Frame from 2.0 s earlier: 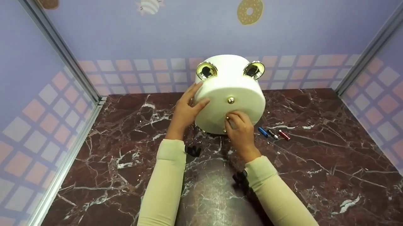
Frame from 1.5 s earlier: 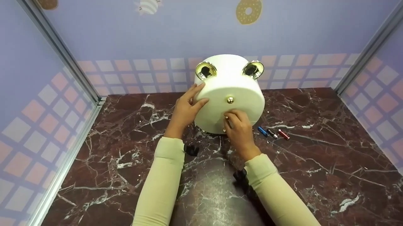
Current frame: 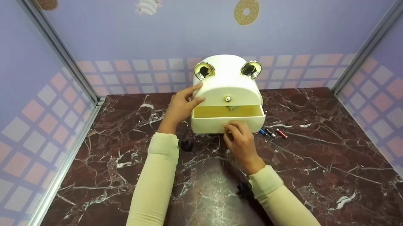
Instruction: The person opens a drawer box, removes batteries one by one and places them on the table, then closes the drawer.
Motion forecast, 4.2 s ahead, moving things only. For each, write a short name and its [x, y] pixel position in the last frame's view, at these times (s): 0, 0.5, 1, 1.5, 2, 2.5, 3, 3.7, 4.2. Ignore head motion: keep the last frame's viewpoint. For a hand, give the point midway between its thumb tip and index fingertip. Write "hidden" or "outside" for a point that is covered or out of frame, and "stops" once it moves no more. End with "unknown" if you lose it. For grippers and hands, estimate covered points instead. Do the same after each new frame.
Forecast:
white drawer with gold knob: [228, 120] [229, 123] [230, 127] stops
right hand: [223, 125] [225, 132] [226, 137] [226, 142] [226, 143] [228, 143] [234, 137] [245, 116] [243, 114]

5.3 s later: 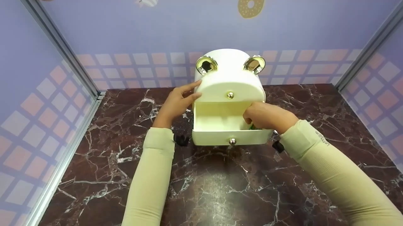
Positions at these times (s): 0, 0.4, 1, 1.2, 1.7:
green and gold battery: [253, 126] [250, 126] [242, 125] [243, 123] [245, 117]
right hand: [256, 120] [253, 120] [244, 124] [246, 122] [244, 117]

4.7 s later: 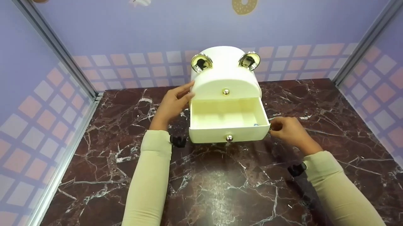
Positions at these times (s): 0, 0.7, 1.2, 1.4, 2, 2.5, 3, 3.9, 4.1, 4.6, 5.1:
right hand: [267, 127] [266, 133] [266, 134] [265, 134] [266, 135] [268, 129] [270, 118] [255, 109] [250, 112] [241, 119] [238, 125]

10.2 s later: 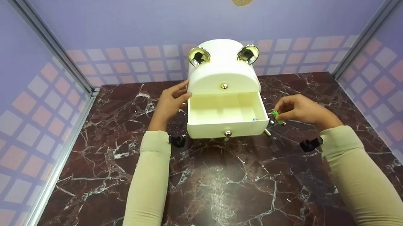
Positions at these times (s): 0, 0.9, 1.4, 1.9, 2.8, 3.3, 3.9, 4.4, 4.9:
bright green battery: [277, 117] [277, 125] [277, 129] [277, 130] stops
right hand: [273, 114] [273, 121] [274, 125] [274, 127] [272, 129] [274, 118] [267, 105] [257, 101] [244, 110]

